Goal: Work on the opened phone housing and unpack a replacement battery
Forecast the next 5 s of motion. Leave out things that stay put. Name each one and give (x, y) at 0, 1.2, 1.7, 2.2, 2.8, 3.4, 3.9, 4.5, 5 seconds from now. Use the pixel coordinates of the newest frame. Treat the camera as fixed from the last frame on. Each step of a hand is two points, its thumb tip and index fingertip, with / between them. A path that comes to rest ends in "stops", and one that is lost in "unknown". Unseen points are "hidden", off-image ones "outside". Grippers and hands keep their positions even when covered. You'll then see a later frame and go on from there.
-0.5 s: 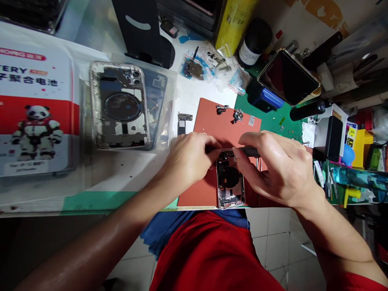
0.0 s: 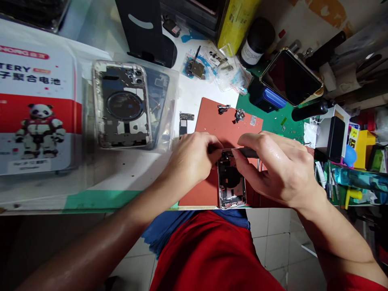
opened phone housing with black charging coil: (232, 179) (232, 176) (232, 176) (232, 176) (229, 178) (216, 180) (216, 188) (227, 183) (226, 178)
slim grey metal pry tool: (249, 152) (349, 188) (331, 182) (321, 178) hidden hidden hidden hidden hidden
left hand: (218, 151)/(222, 154) (211, 157)/(212, 158) unknown
right hand: (240, 151)/(237, 152) (347, 194)/(369, 197) (328, 190)/(325, 191) (327, 187)/(318, 187) (222, 189)/(239, 170) (209, 196)/(235, 173) (237, 199)/(221, 193) (244, 193)/(227, 189) (238, 184)/(231, 190)

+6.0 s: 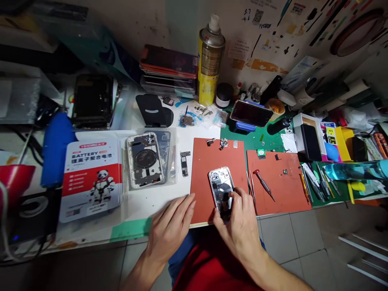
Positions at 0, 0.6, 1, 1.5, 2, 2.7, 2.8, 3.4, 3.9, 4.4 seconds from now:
small square metal cover plate: (276, 157) (276, 157) (277, 157) (277, 159) (229, 176) (224, 176) stops
left hand: (191, 204)/(196, 197) (195, 204)/(199, 201) (195, 204)/(198, 200) (195, 204)/(201, 198) (208, 195)/(216, 187) (215, 192)/(222, 178) (215, 192)/(222, 178) (211, 192)/(220, 179) (213, 193)/(222, 178) (209, 193)/(219, 178)
right hand: (219, 207)/(227, 193) (263, 185)/(258, 186) (278, 158)/(278, 158) (280, 157)/(280, 164) (233, 178)/(231, 184) (228, 176)/(223, 178) (230, 177)/(224, 178) stops

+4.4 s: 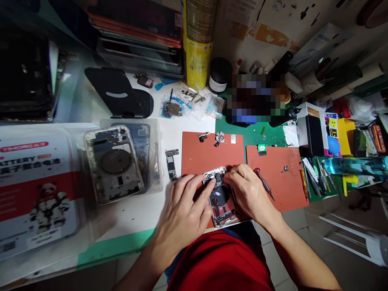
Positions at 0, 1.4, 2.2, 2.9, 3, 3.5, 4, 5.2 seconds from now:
left hand: (203, 199)/(215, 181) (206, 199)/(219, 181) (207, 194)/(217, 181) (203, 194)/(217, 179) (203, 195)/(217, 180) (205, 194)/(215, 179) (210, 194)/(216, 180) (208, 195)/(216, 179)
right hand: (229, 179)/(222, 180) (234, 175)/(232, 178) (214, 237)/(234, 210) (216, 228)/(229, 208) stops

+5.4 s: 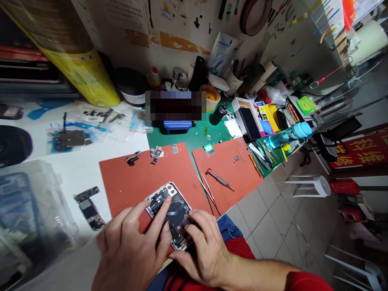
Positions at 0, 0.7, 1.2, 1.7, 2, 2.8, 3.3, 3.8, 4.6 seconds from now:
right hand: (174, 259)/(184, 228) (174, 258)/(184, 228) (179, 252)/(186, 229) (179, 250)/(185, 230) (180, 249)/(186, 230) stops

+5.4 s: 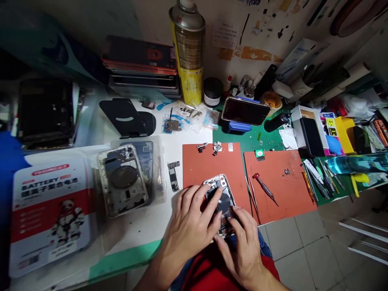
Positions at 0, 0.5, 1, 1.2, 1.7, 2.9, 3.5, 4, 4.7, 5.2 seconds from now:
small square metal cover plate: hidden hidden hidden hidden hidden (218, 180) hidden hidden (216, 179) (234, 170)
right hand: (222, 232)/(227, 220) (219, 232)/(228, 221) (219, 234)/(226, 217) (218, 232)/(226, 216) (232, 203)/(232, 192) (226, 184)/(223, 173) (240, 204)/(236, 203) (236, 200)/(230, 198) (222, 186)/(216, 182) (235, 170)/(232, 174)

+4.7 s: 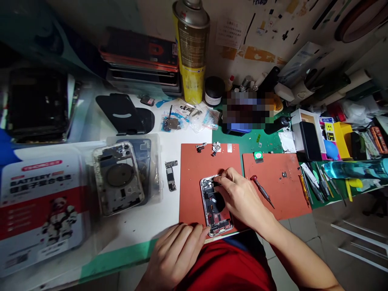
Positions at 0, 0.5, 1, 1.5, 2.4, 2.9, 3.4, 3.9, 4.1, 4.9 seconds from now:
small square metal cover plate: (214, 179) (233, 172) stops
left hand: (203, 227)/(205, 228) (203, 228)/(205, 228) (201, 227)/(204, 229) (202, 226)/(205, 226) (197, 227)/(204, 225) outside (201, 251)/(202, 259) (207, 234)/(207, 229) (208, 235)/(208, 222) (196, 228)/(202, 226)
right hand: (220, 186)/(214, 182) (234, 172)/(231, 175) (242, 188)/(238, 190) (224, 192)/(220, 190) (229, 207)/(223, 206) (236, 224)/(231, 221) (254, 221)/(249, 220) (236, 219)/(230, 215) (226, 206)/(221, 199) (220, 217)/(229, 209)

